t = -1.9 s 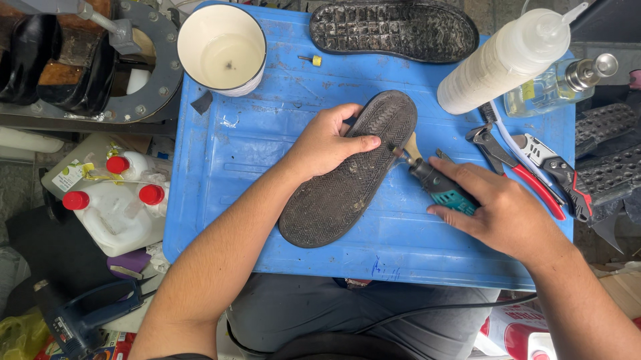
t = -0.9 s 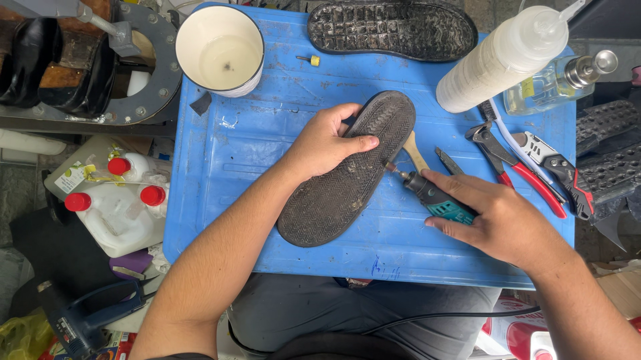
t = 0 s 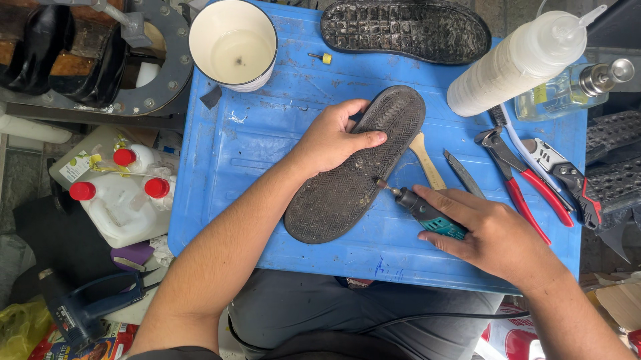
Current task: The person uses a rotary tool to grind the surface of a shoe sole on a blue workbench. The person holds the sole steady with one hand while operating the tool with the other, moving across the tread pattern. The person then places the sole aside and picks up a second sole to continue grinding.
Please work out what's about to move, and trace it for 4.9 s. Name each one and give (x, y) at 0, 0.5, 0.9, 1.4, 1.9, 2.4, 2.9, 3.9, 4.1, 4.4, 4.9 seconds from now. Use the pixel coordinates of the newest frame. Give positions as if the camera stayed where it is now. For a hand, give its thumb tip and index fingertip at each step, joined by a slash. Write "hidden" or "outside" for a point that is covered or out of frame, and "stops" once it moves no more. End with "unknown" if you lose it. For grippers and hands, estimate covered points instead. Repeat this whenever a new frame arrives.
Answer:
black rubber shoe sole: (355, 165) (354, 163) (356, 162) (357, 161) (358, 159) (359, 156) (361, 150) (358, 141) (358, 137) (350, 138) (349, 140)
teal and black rotary tool: (438, 219) (434, 223) (430, 229) (429, 227) (429, 235) (439, 215) (430, 234) (430, 237) (434, 228) (463, 223) (463, 224)
left hand: (384, 137)/(383, 114) (382, 134)/(383, 112) (382, 130)/(382, 110) (383, 130)/(383, 110) (383, 128)/(381, 107) (382, 126)/(383, 105) (380, 118)/(380, 97) (371, 104)/(373, 91) (367, 102)/(366, 83) (363, 114)/(331, 63) (398, 161)/(388, 150)
right hand: (422, 245)/(414, 186) (420, 248)/(409, 193) (413, 252)/(405, 196) (412, 251)/(406, 195) (412, 259)/(401, 204) (425, 235)/(422, 182) (419, 256)/(403, 202) (418, 257)/(405, 206) (423, 250)/(409, 197) (445, 245)/(450, 185) (449, 254)/(443, 195)

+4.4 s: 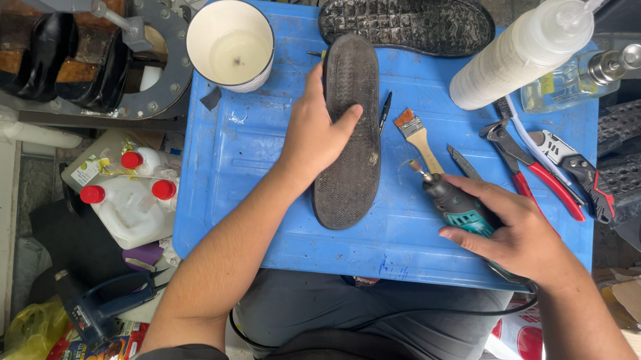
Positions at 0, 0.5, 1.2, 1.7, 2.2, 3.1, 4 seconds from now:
teal and black rotary tool: (464, 215) (464, 216) (443, 198) (432, 216) (435, 205) (436, 220) (441, 225)
left hand: (359, 107)/(325, 56) (396, 154)/(387, 143) (401, 144)/(387, 134) (399, 145)/(385, 133) (398, 145)/(385, 130) (394, 118)/(377, 117) (394, 114)/(377, 117)
right hand: (445, 238)/(450, 176) (449, 247)/(442, 187) (426, 225)/(408, 169) (419, 241)/(398, 185) (420, 226)/(407, 176) (423, 243)/(405, 189) (428, 249)/(410, 195)

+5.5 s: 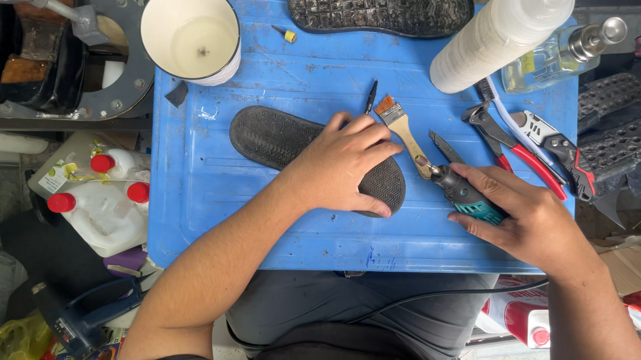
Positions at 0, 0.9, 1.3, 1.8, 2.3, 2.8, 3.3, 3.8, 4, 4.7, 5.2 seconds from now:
black rubber shoe sole: (317, 158) (294, 146) (296, 145) (296, 145) (295, 145) (290, 155) stops
teal and black rotary tool: (471, 201) (439, 214) (437, 209) (437, 218) (438, 216) (441, 201) (440, 200) (438, 207) (437, 201) (435, 210) (437, 203)
left hand: (386, 219)/(398, 151) (346, 214)/(365, 156) (348, 212)/(365, 157) (348, 212)/(366, 155) (357, 195)/(366, 152) (374, 146)/(366, 141) (370, 139)/(366, 135) (371, 142)/(367, 139) (372, 144)/(365, 140) (374, 142)/(361, 138) (374, 141)/(360, 139)
right hand: (455, 223)/(456, 163) (427, 240)/(402, 187) (426, 233)/(403, 180) (425, 242)/(400, 190) (427, 241)/(407, 187) (427, 223)/(418, 175) (431, 223)/(416, 172) (422, 237)/(402, 177) (423, 228)/(404, 172) (425, 239)/(404, 181) (425, 226)/(413, 172)

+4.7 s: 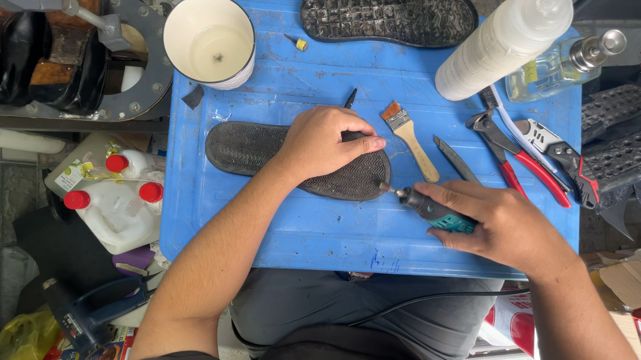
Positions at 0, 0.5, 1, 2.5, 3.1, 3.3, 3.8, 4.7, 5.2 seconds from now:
black rubber shoe sole: (298, 158) (298, 158) (301, 165) (318, 206) stops
teal and black rotary tool: (446, 215) (447, 208) (440, 219) (455, 204) (444, 199) (444, 197) (442, 206) (444, 197) (451, 189)
left hand: (386, 146)/(373, 142) (386, 146)/(372, 143) (380, 128)/(367, 130) (375, 138)/(378, 138) (382, 139)/(380, 138) (380, 138)/(380, 137) (380, 137)/(378, 138) (381, 135)/(380, 133) (380, 134)/(381, 131)
right hand: (434, 244)/(415, 186) (435, 231)/(424, 177) (426, 239)/(417, 187) (441, 228)/(431, 170) (431, 226)/(413, 170) (435, 218)/(421, 164) (429, 233)/(411, 177) (431, 218)/(420, 163) (439, 215)/(429, 156)

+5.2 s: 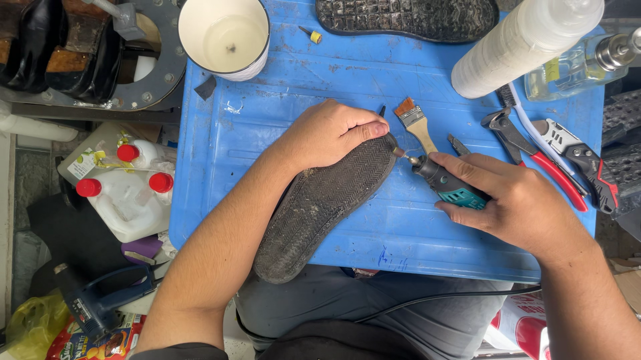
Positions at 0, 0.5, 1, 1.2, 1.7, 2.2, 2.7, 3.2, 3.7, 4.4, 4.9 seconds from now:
black rubber shoe sole: (322, 200) (326, 198) (337, 193) (339, 192) (340, 188) (343, 187) (331, 189) (295, 191) (267, 207) (242, 198) (225, 189)
teal and black rotary tool: (456, 188) (435, 216) (432, 217) (429, 226) (425, 227) (420, 234) (458, 195) (422, 192) (437, 186) (431, 190) (432, 190)
left hand: (385, 131)/(386, 130) (383, 122)/(374, 130) (381, 106)/(373, 120) (380, 103)/(370, 121) (378, 98)/(375, 105) (377, 97)/(368, 112) (355, 91)/(340, 75) (335, 200)/(280, 138) (247, 199)/(293, 160) (243, 197)/(231, 142) (311, 128)/(287, 99)
right hand: (443, 214)/(434, 155) (425, 239)/(411, 186) (421, 237)/(410, 186) (414, 249)/(398, 194) (415, 251)/(397, 194) (408, 258)/(388, 205) (461, 176)/(445, 128) (427, 183)/(405, 129) (446, 176)/(422, 130) (437, 180)/(414, 124) (436, 180)/(419, 126)

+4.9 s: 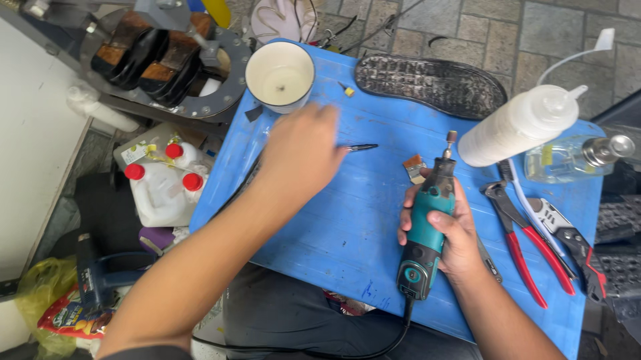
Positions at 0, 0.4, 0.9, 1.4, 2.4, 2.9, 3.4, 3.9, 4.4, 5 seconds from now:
black rubber shoe sole: (431, 86) (437, 85) (401, 145) (382, 228) (366, 220) (354, 220) stops
teal and black rotary tool: (428, 226) (438, 225) (457, 233) (488, 221) (469, 240) (457, 245) (454, 249) (449, 260) (453, 258) (444, 261)
left hand: (339, 156)/(326, 130) (410, 112)/(436, 53) (370, 165)/(387, 148) (367, 213)/(346, 181) (422, 177)/(418, 166) (418, 181)/(415, 172) (417, 178)/(418, 172) stops
right hand: (431, 216)/(426, 173) (442, 215)/(432, 166) (468, 232)/(455, 174) (511, 225)/(494, 171) (448, 265)/(456, 208) (436, 267)/(436, 210) (433, 270)/(433, 214) (433, 282)/(426, 225) (432, 278)/(433, 222) (429, 281)/(425, 223)

